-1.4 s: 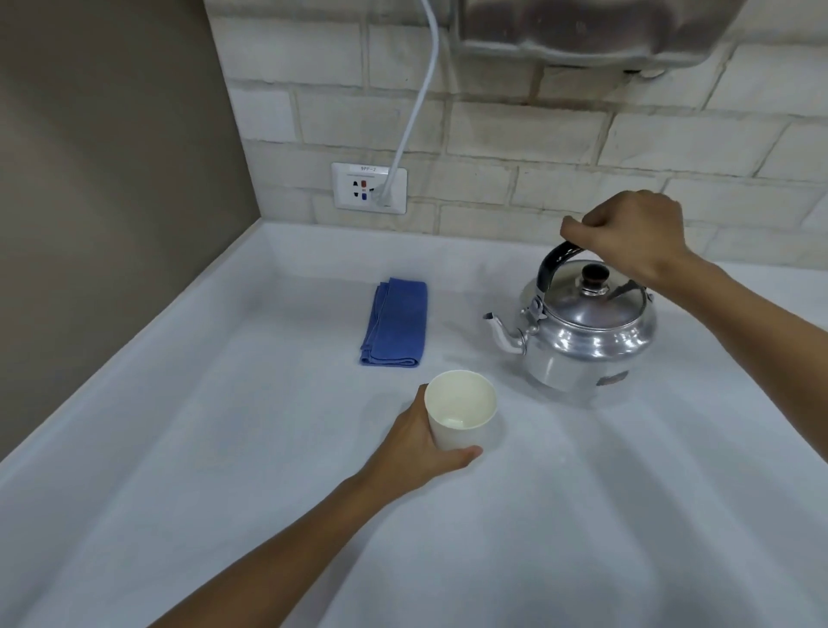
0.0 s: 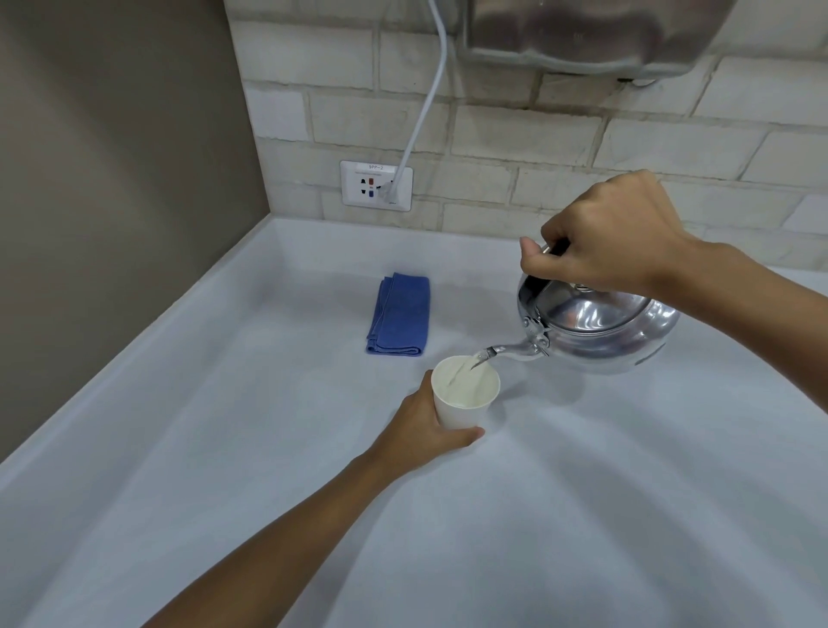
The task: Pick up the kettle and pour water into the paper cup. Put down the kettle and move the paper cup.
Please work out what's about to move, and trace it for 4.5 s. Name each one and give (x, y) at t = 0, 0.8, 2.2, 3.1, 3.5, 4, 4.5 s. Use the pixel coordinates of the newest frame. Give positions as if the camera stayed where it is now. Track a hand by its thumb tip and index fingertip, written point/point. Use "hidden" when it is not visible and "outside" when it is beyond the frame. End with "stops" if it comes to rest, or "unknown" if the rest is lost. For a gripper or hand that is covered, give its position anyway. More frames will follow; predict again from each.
silver metal kettle with black handle: (599, 317) (625, 305) (638, 296) (633, 301) (604, 335) (563, 320) (541, 310)
right hand: (535, 228)/(592, 248) (557, 210)/(615, 233) (568, 196)/(631, 217) (568, 199)/(628, 223) (563, 232)/(616, 261) (564, 210)/(599, 230) (544, 219)/(566, 235)

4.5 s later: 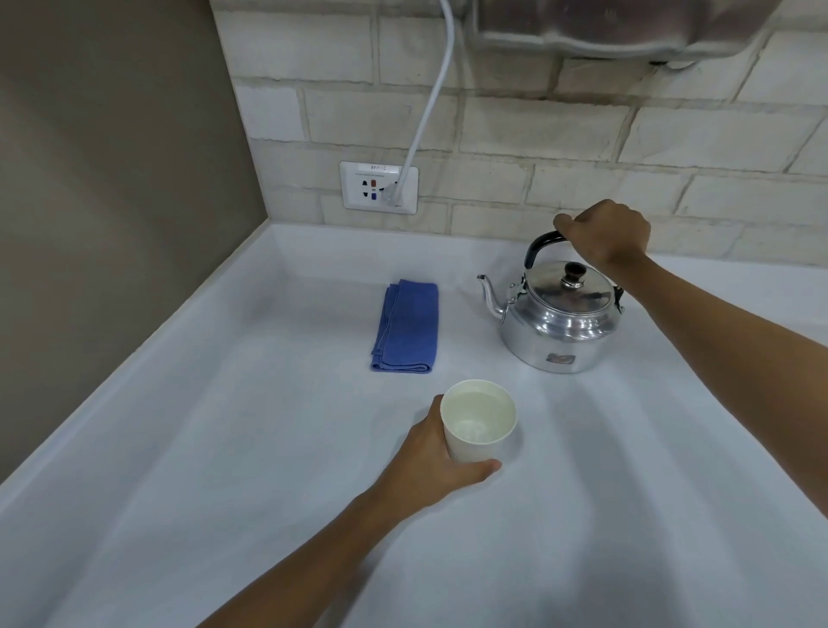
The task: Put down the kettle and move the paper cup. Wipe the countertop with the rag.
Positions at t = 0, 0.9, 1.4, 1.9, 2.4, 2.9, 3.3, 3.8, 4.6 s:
folded blue rag: (408, 326) (408, 326) (413, 327) (435, 340) (366, 382) (358, 495) (376, 493) (388, 550) outside
left hand: (503, 465)/(473, 399) (489, 488)/(470, 397) (409, 320)/(411, 306) (450, 326)/(444, 305) (382, 368)/(382, 336) (376, 471)/(372, 418) (396, 468)/(385, 421) (416, 517)/(396, 461) (518, 578)/(492, 500)
right hand: (565, 223)/(591, 241) (546, 412)/(561, 382) (551, 450)/(558, 403) (541, 446)/(556, 400) (536, 448)/(555, 405) (535, 447)/(556, 406) (534, 447)/(556, 406) (534, 445)/(556, 406) (558, 441)/(577, 404)

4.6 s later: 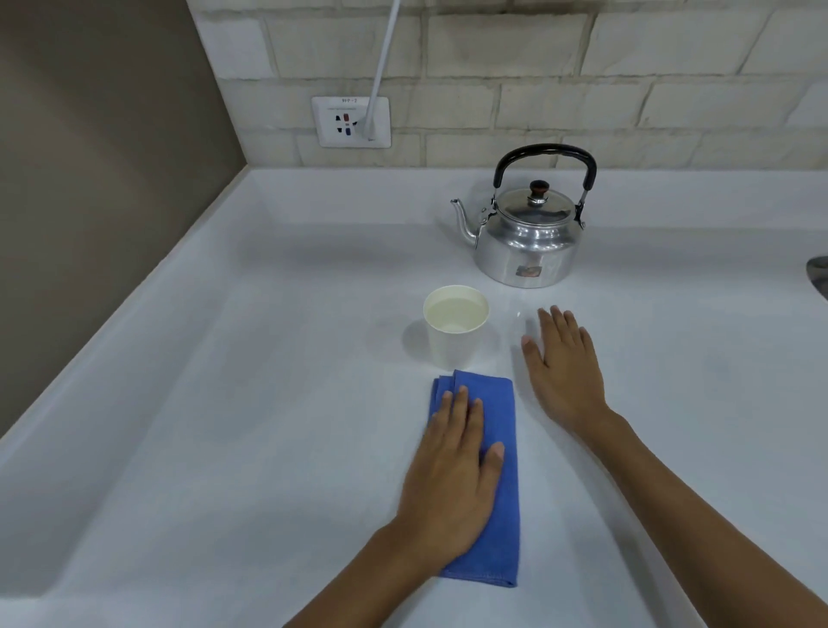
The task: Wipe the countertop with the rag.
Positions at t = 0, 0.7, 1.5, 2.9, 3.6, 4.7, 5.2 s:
folded blue rag: (476, 475) (513, 477) (541, 347) (537, 448) (496, 475) (388, 404) (349, 354)
left hand: (494, 434)/(471, 379) (387, 374)/(361, 333) (393, 369)/(365, 339) (388, 372)/(363, 334) (460, 418)/(459, 392) (409, 383)/(390, 341) (367, 332)/(345, 304)
right hand: (529, 336)/(547, 305) (492, 444)/(499, 435) (520, 340)/(504, 303) (509, 435)/(518, 394) (537, 345)/(546, 314) (529, 345)/(539, 316) (528, 345)/(539, 315)

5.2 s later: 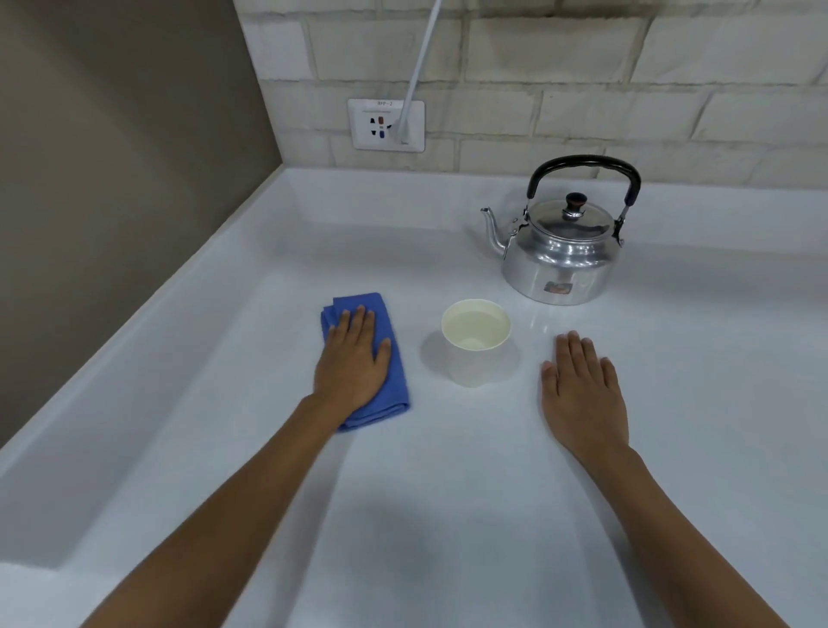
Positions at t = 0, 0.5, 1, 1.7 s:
folded blue rag: (365, 360) (388, 344) (400, 292) (407, 272)
left hand: (385, 339)/(365, 308) (416, 332)/(418, 296) (423, 284)/(422, 256) (427, 266)/(426, 239)

